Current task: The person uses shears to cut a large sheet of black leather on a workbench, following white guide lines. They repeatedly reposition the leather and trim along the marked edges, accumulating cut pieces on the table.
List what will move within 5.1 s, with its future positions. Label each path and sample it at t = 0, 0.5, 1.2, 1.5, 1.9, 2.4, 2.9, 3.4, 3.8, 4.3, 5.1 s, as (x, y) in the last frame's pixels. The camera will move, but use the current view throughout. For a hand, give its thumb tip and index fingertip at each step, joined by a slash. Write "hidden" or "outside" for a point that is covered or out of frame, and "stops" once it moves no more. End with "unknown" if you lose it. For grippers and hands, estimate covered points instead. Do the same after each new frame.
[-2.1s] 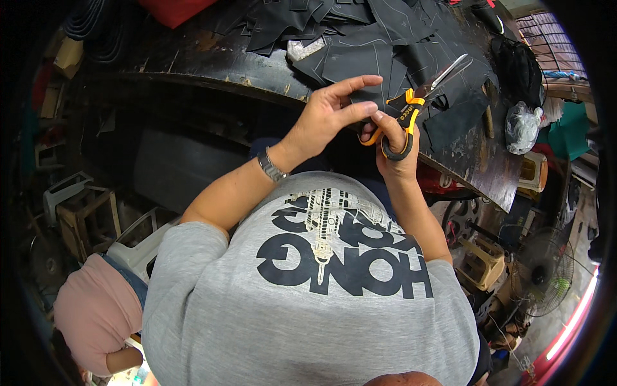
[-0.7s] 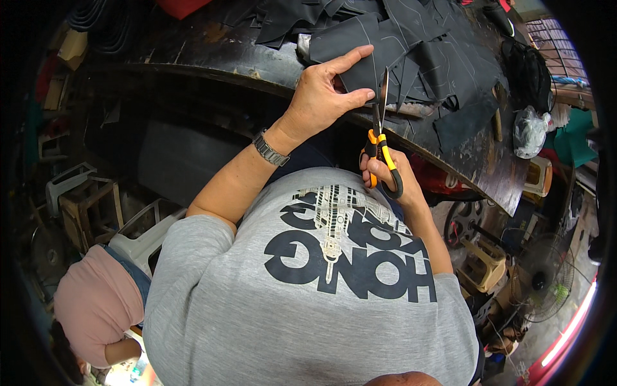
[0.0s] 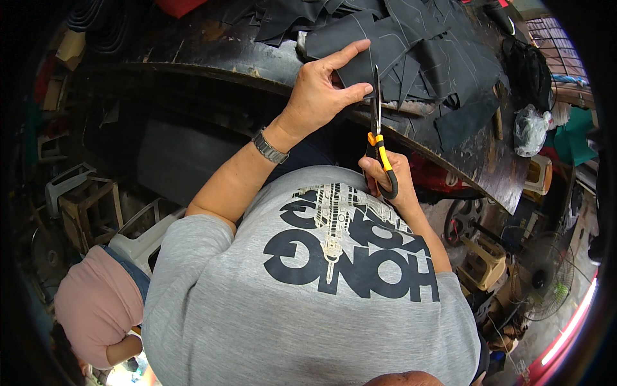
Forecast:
yellow and black shears: (378, 133) (381, 122) (378, 127) (372, 128) (379, 123) (377, 126) (383, 115) stops
small black leather piece: (347, 56) (354, 63) (350, 65) (340, 65) (352, 72) (350, 72) (354, 83) (354, 82) (352, 90) (352, 93) (353, 100)
left hand: (367, 91)/(368, 48) (373, 102)/(374, 50) (370, 99)/(366, 48) (348, 77)/(350, 41) (360, 93)/(354, 40) (361, 93)/(352, 40) (364, 107)/(358, 53) (359, 102)/(356, 55) (355, 99)/(364, 63) (356, 106)/(360, 60) (359, 113)/(367, 68)
right hand: (357, 159)/(364, 170) (364, 148)/(369, 164) (359, 154)/(367, 168) (356, 157)/(364, 170) (365, 148)/(365, 163) (357, 152)/(364, 166) (369, 141)/(369, 156) (360, 144)/(364, 160) (361, 143)/(363, 155) (360, 141)/(361, 155) (358, 139)/(362, 151)

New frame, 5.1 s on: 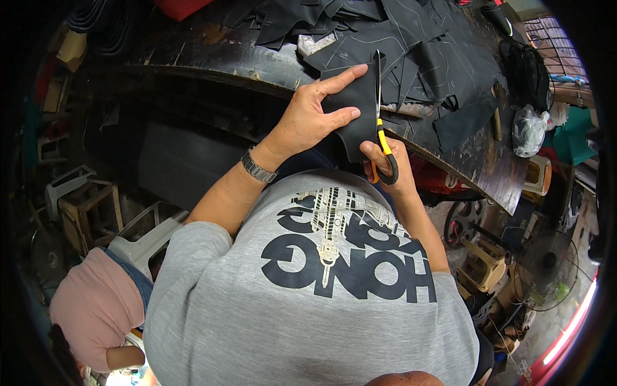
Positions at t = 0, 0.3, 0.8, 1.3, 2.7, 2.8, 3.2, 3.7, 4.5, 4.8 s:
yellow and black shears: (379, 118) (377, 119) (496, 121) (487, 110) (413, 106) (408, 105) (453, 96) (448, 110) (416, 114) (413, 111)
small black leather piece: (353, 102) (350, 104) (341, 84) outside stops
black leather piece with white outline: (359, 48) (359, 48) (359, 48) (359, 48) (365, 64) (366, 65) (403, 65) (408, 75) (385, 47) (382, 50)
left hand: (359, 115)/(366, 70) (355, 117)/(362, 75) (343, 93)/(350, 60) (370, 2)/outside (349, 67)/(370, 39) (349, 69)/(371, 42) (368, 74)/(389, 53) (441, 133)/(439, 80) (418, 67)/(423, 44) (418, 78)/(420, 55)
right hand: (358, 141)/(361, 153) (359, 144)/(366, 159) (475, 108)/(471, 111) (465, 106)/(463, 111) (420, 115)/(396, 134) (416, 115)/(393, 133) (426, 111)/(421, 117) (432, 126)/(415, 139) (397, 131)/(389, 139) (393, 128)/(385, 137)

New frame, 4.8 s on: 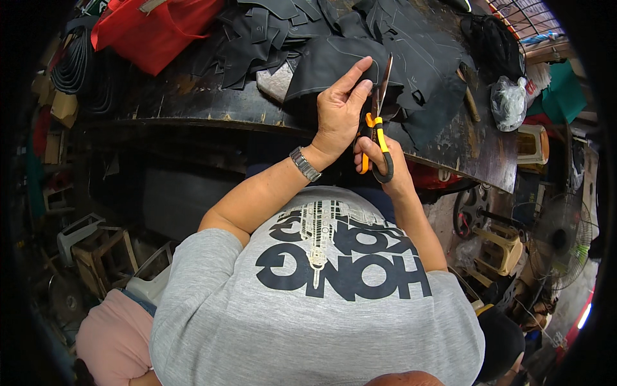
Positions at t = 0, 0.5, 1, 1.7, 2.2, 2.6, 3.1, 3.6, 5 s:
yellow and black shears: (376, 117) (375, 118) (375, 124) (382, 124) (376, 135) (368, 122) (367, 124) (368, 118) (380, 102)
black leather piece with white outline: (335, 66) (334, 67) (327, 66) (329, 70) (324, 71) (327, 74) (323, 72) (331, 73) (337, 86)
left hand: (371, 84)/(368, 60) (372, 88)/(369, 63) (366, 84)/(361, 55) (358, 97)/(352, 51) (350, 90)/(349, 51) (356, 99)/(349, 51) (352, 95)/(340, 46) (346, 93)/(341, 50) (345, 82)/(346, 69)
right hand: (358, 138)/(356, 147) (354, 137)/(356, 149) (358, 148)/(365, 163) (377, 148)/(379, 164) (370, 160)/(378, 171) (366, 145)/(366, 160) (356, 150)/(365, 163) (363, 132)/(358, 152) (381, 103)/(369, 127)

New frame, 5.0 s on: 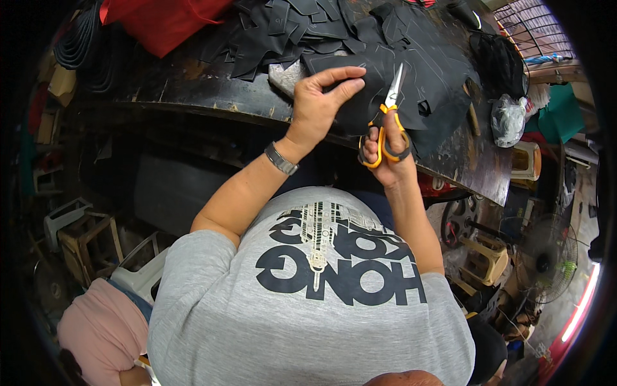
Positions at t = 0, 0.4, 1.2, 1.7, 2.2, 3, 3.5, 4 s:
yellow and black shears: (389, 108) (372, 134) (393, 130) (379, 140) (376, 134) (374, 138) (375, 141) (374, 143)
black leather piece with white outline: (355, 89) (341, 88) (381, 82) (356, 60) (357, 84) (352, 88) stops
left hand: (360, 85)/(361, 72) (353, 97)/(351, 50) (376, 108)/(408, 90) (370, 67)/(373, 32) (369, 98)/(370, 49) (367, 100)/(362, 45) (364, 99)/(359, 45) (363, 93)/(354, 37)
right hand: (391, 110)/(376, 132) (370, 153)/(353, 168) (398, 132)/(374, 146) (370, 156)/(357, 170) (363, 157)/(355, 162) (357, 166)/(356, 174) (360, 168)/(356, 172) (357, 168)/(359, 179)

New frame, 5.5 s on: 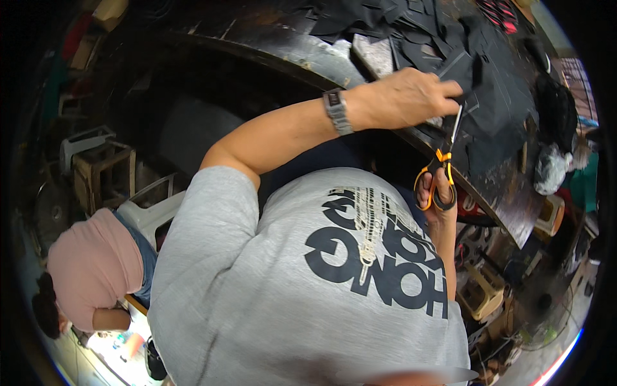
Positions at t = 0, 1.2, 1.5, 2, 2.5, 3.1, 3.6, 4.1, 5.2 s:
yellow and black shears: (445, 152) (430, 162) (427, 164) (427, 165) (424, 167) (425, 161) (424, 164) (428, 162) (488, 148)
black leather piece with white outline: (448, 85) (409, 111) (396, 119) (395, 122) (392, 119) (394, 132) (393, 137) (393, 144) (435, 123)
left hand: (434, 108)/(449, 106) (418, 112)/(433, 104) (403, 119)/(422, 113) (402, 123)/(425, 118) (400, 120)/(422, 112) (400, 132)/(423, 125) (402, 139)/(425, 130) (403, 147)/(426, 136) (401, 174)/(440, 125)
right hand: (439, 167)/(426, 180) (426, 193)/(409, 187) (422, 193)/(410, 191) (420, 193)/(411, 193) (418, 193)/(412, 201) (414, 186)/(412, 194) (411, 189)/(411, 196) (413, 186)/(413, 191) (459, 140)/(461, 132)

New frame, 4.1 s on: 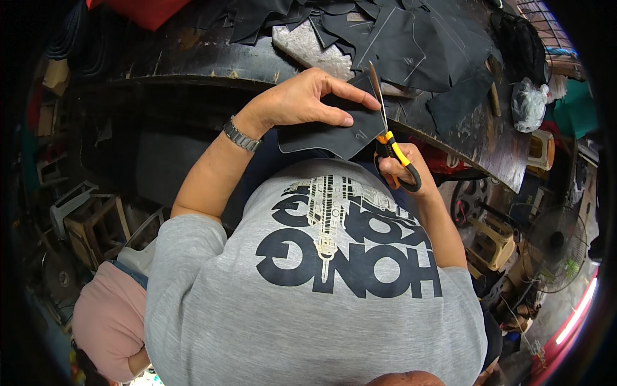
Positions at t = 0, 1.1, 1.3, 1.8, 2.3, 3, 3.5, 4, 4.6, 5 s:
yellow and black shears: (387, 132) (447, 100) (438, 101) (416, 93) (381, 119) (372, 125) (372, 128) (373, 119) (370, 124) (367, 126)
black leather piece with white outline: (339, 125) (378, 90) (373, 81) (363, 89) (334, 45) (335, 53) (332, 49) (338, 53) (334, 55) (333, 55)
left hand: (351, 125)/(373, 107) (354, 155)/(383, 91) (374, 162)/(390, 95) (366, 112)/(380, 80) (358, 72)/(353, 30) (354, 86)/(347, 36) (351, 84)/(341, 33) (354, 91)/(345, 37) (350, 88)/(340, 36) (343, 75)/(341, 33)
right hand: (376, 162)/(381, 166) (411, 101)/(414, 92) (398, 109)/(395, 103) (375, 120)/(374, 121) (369, 145)/(362, 149) (360, 155)/(358, 157) (354, 157)/(364, 163) (356, 149)/(362, 155) (352, 154)/(362, 163) (351, 156)/(360, 164)

